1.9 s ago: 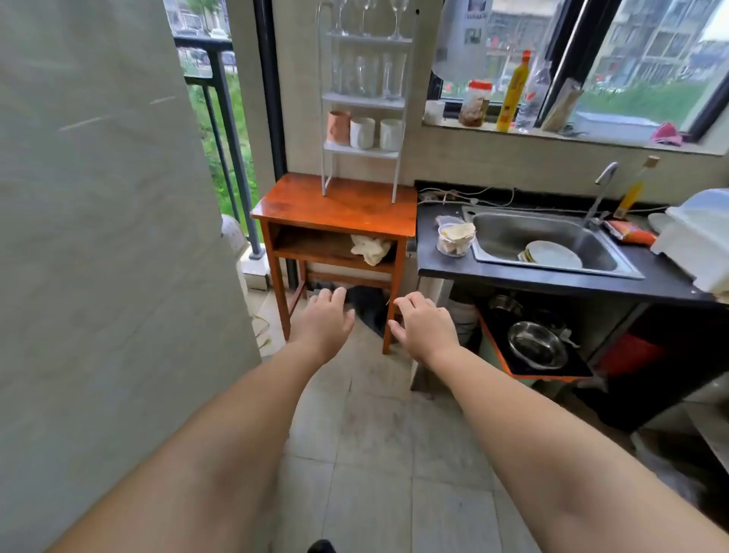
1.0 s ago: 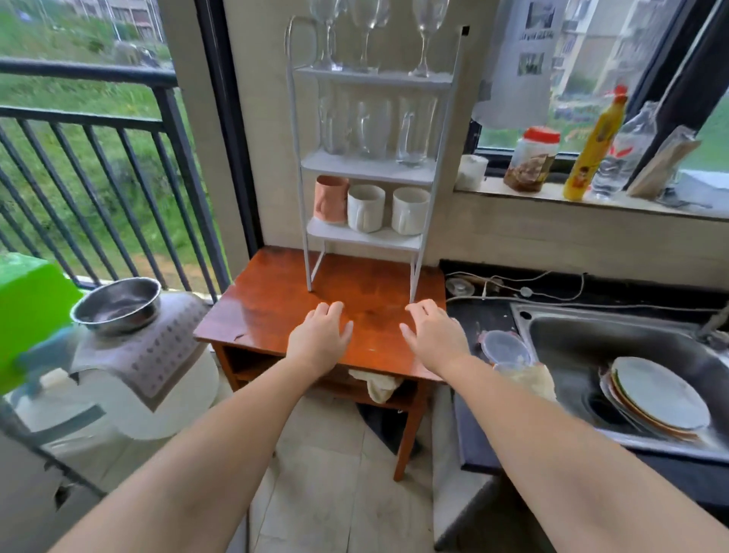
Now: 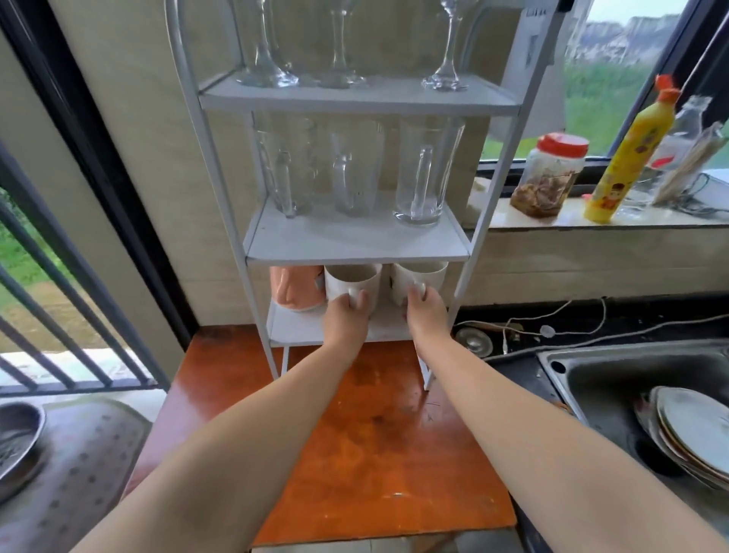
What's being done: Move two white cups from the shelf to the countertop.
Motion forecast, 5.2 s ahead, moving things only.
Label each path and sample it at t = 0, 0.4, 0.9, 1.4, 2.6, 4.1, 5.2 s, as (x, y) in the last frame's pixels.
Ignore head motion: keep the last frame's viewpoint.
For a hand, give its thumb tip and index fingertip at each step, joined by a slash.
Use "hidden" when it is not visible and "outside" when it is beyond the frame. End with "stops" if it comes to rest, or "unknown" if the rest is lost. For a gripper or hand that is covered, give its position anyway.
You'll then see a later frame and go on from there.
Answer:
plain white mug: (352, 284) (359, 289) (338, 344) outside hidden hidden hidden
white mug with printed characters: (418, 280) (417, 284) (421, 321) outside hidden hidden hidden
left hand: (362, 288)/(361, 310) (361, 294)/(367, 311) (344, 348)/(350, 389) (551, 527)/outside unknown
right hand: (418, 284)/(408, 292) (416, 286)/(405, 296) (428, 333)/(412, 351) outside unknown

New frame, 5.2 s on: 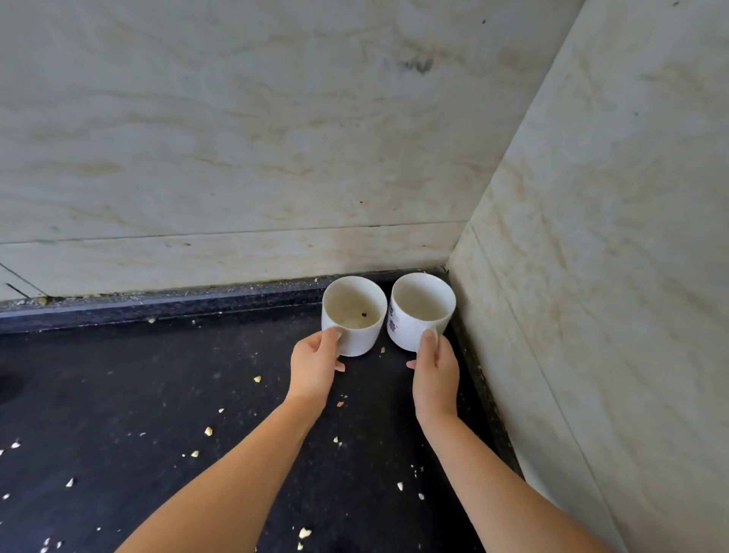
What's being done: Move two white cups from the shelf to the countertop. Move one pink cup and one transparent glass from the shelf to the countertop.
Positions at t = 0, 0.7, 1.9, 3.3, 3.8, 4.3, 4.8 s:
left hand: (334, 329)/(337, 353) (307, 336)/(303, 326) unknown
right hand: (429, 332)/(414, 346) (433, 339)/(443, 325) unknown

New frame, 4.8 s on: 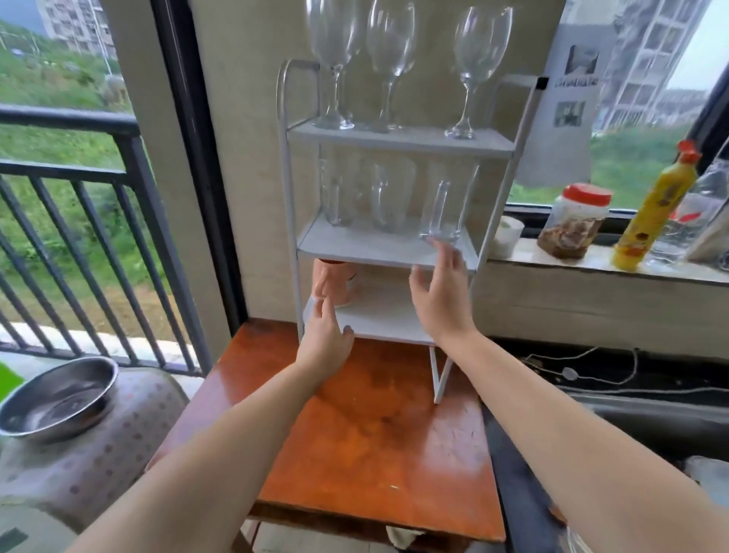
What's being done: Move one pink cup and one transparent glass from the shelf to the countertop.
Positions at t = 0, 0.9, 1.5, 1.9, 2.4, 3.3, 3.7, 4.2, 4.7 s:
pink mug: (335, 280) (341, 287) (352, 311) (352, 347) (448, 551) hidden hidden hidden hidden
tall smooth glass mug: (447, 202) (442, 195) (449, 206) (458, 235) (638, 551) hidden hidden hidden hidden
left hand: (348, 325)/(330, 289) (334, 275)/(339, 288) (337, 300)/(339, 318) (331, 332)/(327, 353) (410, 516)/(401, 551) unknown
right hand: (416, 266)/(428, 240) (437, 183)/(429, 205) (449, 187)/(440, 219) (473, 215)/(466, 254) outside unknown

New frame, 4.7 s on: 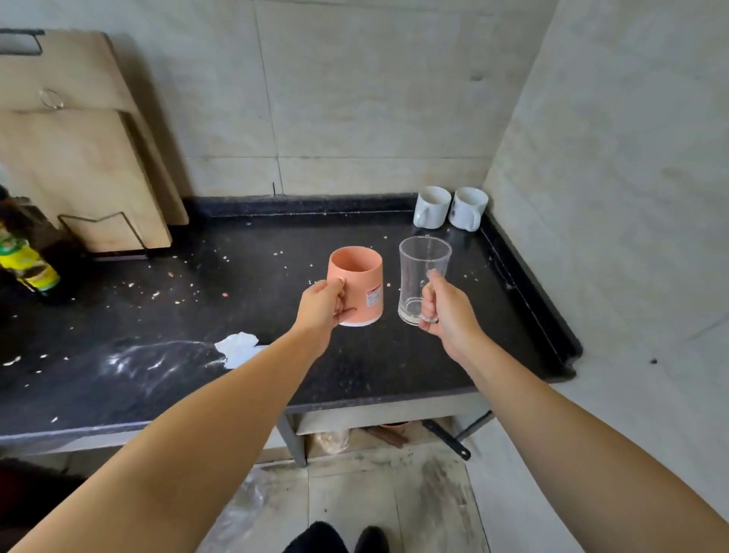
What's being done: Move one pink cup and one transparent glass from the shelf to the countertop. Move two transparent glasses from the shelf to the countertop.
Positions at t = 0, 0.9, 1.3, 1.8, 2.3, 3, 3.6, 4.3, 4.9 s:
pink mug: (355, 285) (361, 214) (365, 207) (365, 209) (366, 210) (366, 210) hidden hidden hidden
tall smooth glass mug: (421, 279) (397, 203) (401, 199) (401, 199) (401, 202) (401, 202) hidden hidden hidden
left hand: (337, 285)/(343, 295) (353, 214)/(358, 215) (356, 210)/(358, 213) (355, 211)/(359, 217) (356, 205)/(354, 199) (280, 289)/(272, 277) outside unknown
right hand: (429, 273)/(429, 301) (399, 205)/(396, 216) (401, 203)/(395, 216) (400, 208)/(392, 217) (400, 205)/(404, 193) (323, 268)/(311, 256) outside unknown

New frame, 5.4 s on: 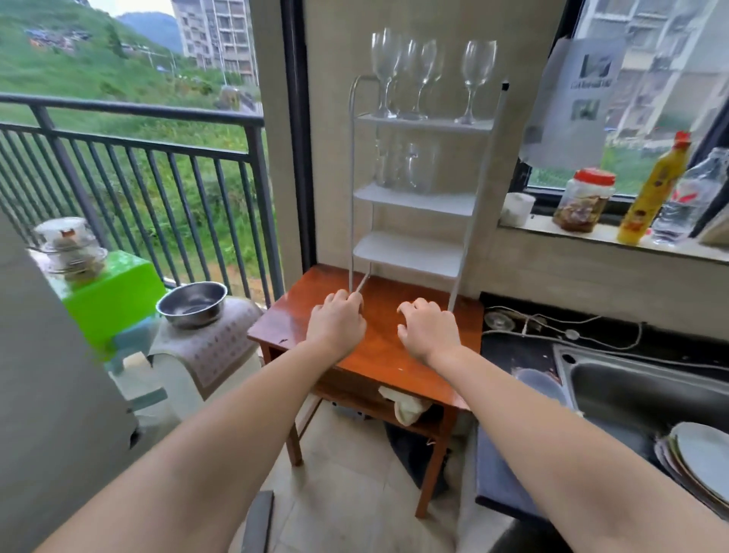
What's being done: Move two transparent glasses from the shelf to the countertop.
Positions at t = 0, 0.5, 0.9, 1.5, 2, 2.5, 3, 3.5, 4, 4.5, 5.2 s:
grid-patterned glass mug: (385, 163) (385, 163) (384, 153) (385, 152) (380, 156) (363, 157) (356, 210) (444, 325) outside hidden hidden
ribbed glass mug: (418, 168) (418, 168) (421, 156) (422, 157) (424, 163) (413, 164) (415, 237) (514, 389) outside hidden hidden
left hand: (358, 310)/(360, 303) (381, 189)/(380, 182) (383, 170)/(376, 168) (394, 154)/(401, 164) (388, 156)/(397, 165) (370, 157)/(374, 167) (365, 221)/(368, 235) (447, 337)/(438, 351) outside unknown
right hand: (400, 319)/(401, 309) (407, 192)/(408, 186) (409, 168)/(414, 174) (428, 159)/(419, 166) (431, 162)/(425, 173) (428, 160)/(421, 173) (438, 242)/(423, 257) (545, 398)/(524, 416) outside unknown

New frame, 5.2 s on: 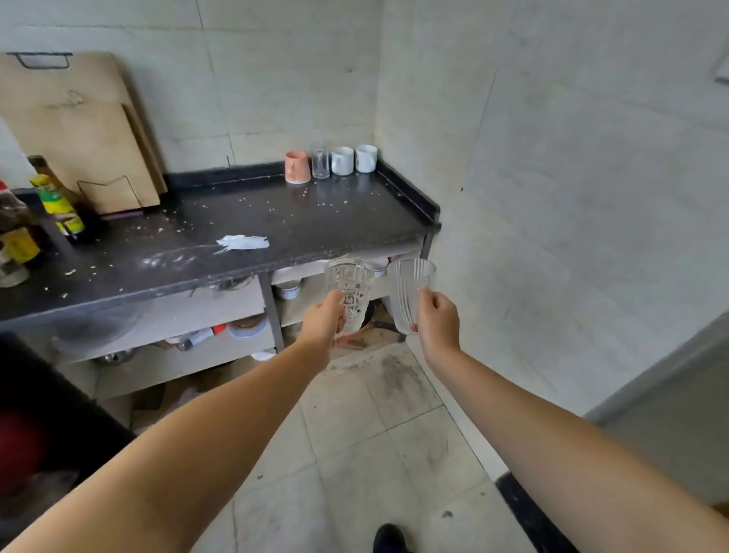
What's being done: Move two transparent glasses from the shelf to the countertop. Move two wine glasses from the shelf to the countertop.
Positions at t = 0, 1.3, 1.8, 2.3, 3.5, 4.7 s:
grid-patterned glass mug: (347, 294) (359, 135) (359, 140) (358, 146) (356, 138) hidden
ribbed glass mug: (410, 294) (385, 144) (380, 147) (376, 147) (374, 136) hidden
left hand: (342, 296)/(339, 311) (349, 165)/(349, 166) (350, 171)/(352, 170) (350, 171)/(353, 175) (273, 183)/(263, 181) outside
right hand: (425, 287)/(427, 311) (392, 166)/(393, 167) (387, 170)/(388, 171) (382, 171)/(377, 175) (290, 175)/(281, 175) outside

